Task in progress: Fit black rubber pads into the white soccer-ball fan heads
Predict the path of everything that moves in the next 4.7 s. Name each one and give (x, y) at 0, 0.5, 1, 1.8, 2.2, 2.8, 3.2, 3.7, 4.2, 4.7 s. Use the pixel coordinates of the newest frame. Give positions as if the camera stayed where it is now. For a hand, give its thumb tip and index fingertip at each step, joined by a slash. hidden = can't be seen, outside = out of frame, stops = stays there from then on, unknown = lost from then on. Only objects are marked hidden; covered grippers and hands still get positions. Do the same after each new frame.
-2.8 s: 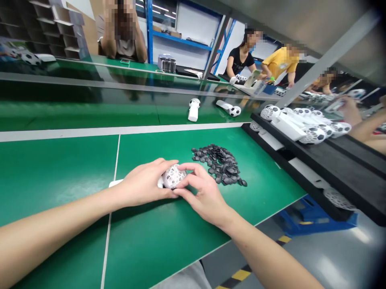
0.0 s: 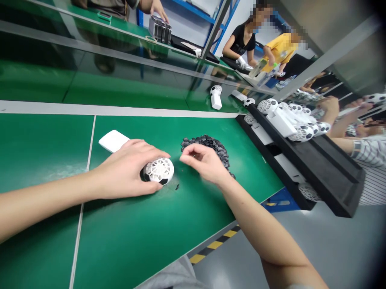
white soccer-ball handheld fan: (142, 160) (146, 152) (149, 156) (146, 154) (147, 152) (150, 151) (142, 162) (130, 175) (132, 168) (134, 169)
small black rubber pad: hidden (184, 150) (185, 162) (158, 177) (158, 178) hidden hidden hidden hidden hidden
small black rubber pad: hidden hidden hidden hidden hidden (180, 143) (179, 151) (140, 184) stops
left hand: (162, 180)/(168, 157) (156, 183)/(168, 160) (153, 183)/(168, 165) (160, 182)/(168, 168) (156, 181)/(167, 169) (157, 181)/(165, 171) (151, 191)/(156, 170) (132, 189)/(148, 165) (139, 185)/(147, 169) (139, 185)/(146, 168)
right hand: (180, 158)/(183, 158) (186, 152)/(184, 150) (186, 163)/(182, 162) (161, 178)/(163, 178) (157, 180)/(165, 177) (182, 145)/(180, 143) (180, 152)/(177, 150) (145, 183)/(141, 187) (137, 184)/(144, 180) (138, 184)/(146, 177)

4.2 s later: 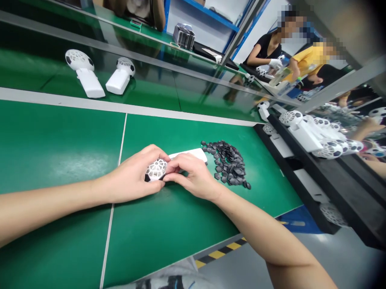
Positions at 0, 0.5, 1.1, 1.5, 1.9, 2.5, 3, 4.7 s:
white soccer-ball handheld fan: (170, 164) (172, 165) (174, 163) hidden (196, 57) (227, 71) stops
left hand: (163, 181)/(169, 167) (162, 181)/(169, 166) (160, 179)/(169, 166) (166, 156)/(172, 141) (178, 111)/(172, 89) (173, 111)/(169, 109) (174, 113)/(170, 112) (72, 71)/(62, 55)
right hand: (162, 179)/(167, 177) (163, 180)/(168, 174) (162, 178)/(170, 175) (187, 175)/(189, 171) (211, 156)/(211, 154) (214, 157)/(212, 155) (220, 152)/(215, 150) (214, 157)/(213, 154)

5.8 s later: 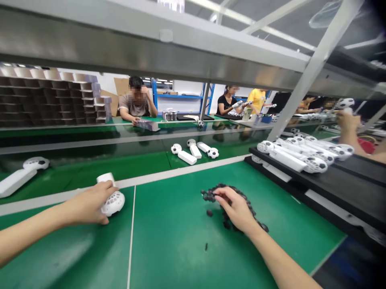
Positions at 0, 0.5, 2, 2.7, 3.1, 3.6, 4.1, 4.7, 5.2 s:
white soccer-ball handheld fan: (110, 196) (150, 210) (171, 222) (172, 216) (171, 217) (171, 215) (173, 215) (176, 211) (178, 208)
small black rubber pad: (214, 195) (205, 202) (180, 229) (177, 227) (176, 228) hidden hidden hidden hidden
small black rubber pad: hidden hidden hidden (199, 209) (194, 226) (192, 229) (190, 231) (184, 231) hidden
small black rubber pad: hidden hidden hidden hidden hidden hidden hidden (203, 199) (190, 225)
left hand: (104, 212)/(117, 192) (157, 232)/(163, 200) (171, 227)/(187, 203) (171, 220)/(190, 203) (186, 240)/(191, 204) (196, 237)/(189, 205) (193, 234)/(191, 211) (188, 237)/(191, 211) (189, 236)/(188, 213)
right hand: (217, 196)/(214, 194) (208, 203)/(203, 201) (209, 214)/(210, 212) (200, 210)/(197, 210) (197, 226)/(193, 228) (194, 230)/(197, 230) (196, 209)/(196, 200) (206, 202)/(200, 199) (192, 225)/(191, 224)

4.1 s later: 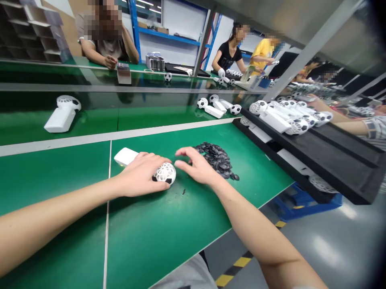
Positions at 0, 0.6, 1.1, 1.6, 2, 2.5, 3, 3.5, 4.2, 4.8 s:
white soccer-ball handheld fan: (149, 167) (152, 163) (155, 161) (159, 160) (162, 161) (166, 164) (167, 163) (166, 163) (167, 160) (52, 97)
small black rubber pad: hidden (185, 154) (168, 176) (165, 176) (159, 178) hidden hidden hidden hidden hidden
small black rubber pad: hidden hidden hidden hidden hidden (181, 157) (163, 174) (161, 174) (159, 173) hidden
left hand: (170, 182)/(171, 165) (166, 185)/(171, 164) (166, 184)/(168, 166) (165, 179)/(169, 167) (164, 185)/(166, 165) (156, 183)/(163, 162) (157, 182)/(163, 163) (162, 177)/(163, 163) (155, 176)/(162, 164) (112, 124)/(103, 112)
right hand: (176, 163)/(177, 155) (187, 157)/(182, 155) (170, 175)/(170, 174) (169, 171)/(173, 170) (193, 160)/(191, 159) (184, 159)/(179, 154) (166, 176)/(164, 175) (162, 174)/(163, 173) (161, 172)/(167, 172) (202, 157)/(200, 153)

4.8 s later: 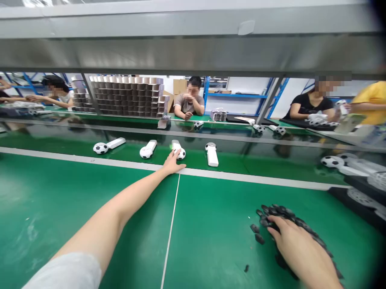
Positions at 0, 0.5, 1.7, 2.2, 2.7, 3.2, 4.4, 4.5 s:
white soccer-ball handheld fan: (179, 150) (219, 164) stops
white soccer-ball handheld fan: (148, 149) (156, 151) (227, 227) (226, 227) (227, 228) (229, 217) (225, 212) (226, 211)
small black rubber pad: hidden (269, 222) (243, 220) (226, 224) (224, 228) (213, 222) hidden hidden
small black rubber pad: hidden hidden hidden hidden hidden (253, 219) (229, 228) (229, 227)
left hand: (183, 160)/(180, 151) (160, 157)/(157, 150) (229, 232)/(224, 199) (229, 231)/(226, 202) (224, 232)/(226, 204) (208, 213)/(229, 204) (232, 235)/(229, 210) (232, 235)/(230, 211)
right hand: (273, 227)/(269, 219) (270, 224)/(268, 224) (248, 223)/(240, 218) (228, 227)/(233, 216) (247, 210)/(248, 209) (257, 224)/(254, 226) (231, 231)/(232, 213) (230, 230)/(233, 212)

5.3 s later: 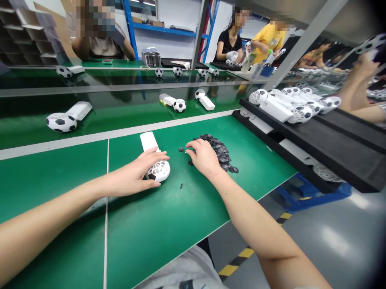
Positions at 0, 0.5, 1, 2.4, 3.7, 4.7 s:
white soccer-ball handheld fan: (154, 157) (159, 157) (159, 157) (160, 156) (160, 166) (154, 168)
left hand: (163, 183)/(170, 160) (163, 178)/(167, 159) (162, 180)/(167, 161) (161, 179)/(168, 162) (151, 185)/(159, 172) (143, 188)/(154, 174)
right hand: (187, 151)/(185, 148) (185, 156)/(183, 155) (192, 156)/(191, 158) (160, 176)/(165, 169) (196, 143)/(194, 146) (160, 178)/(154, 179)

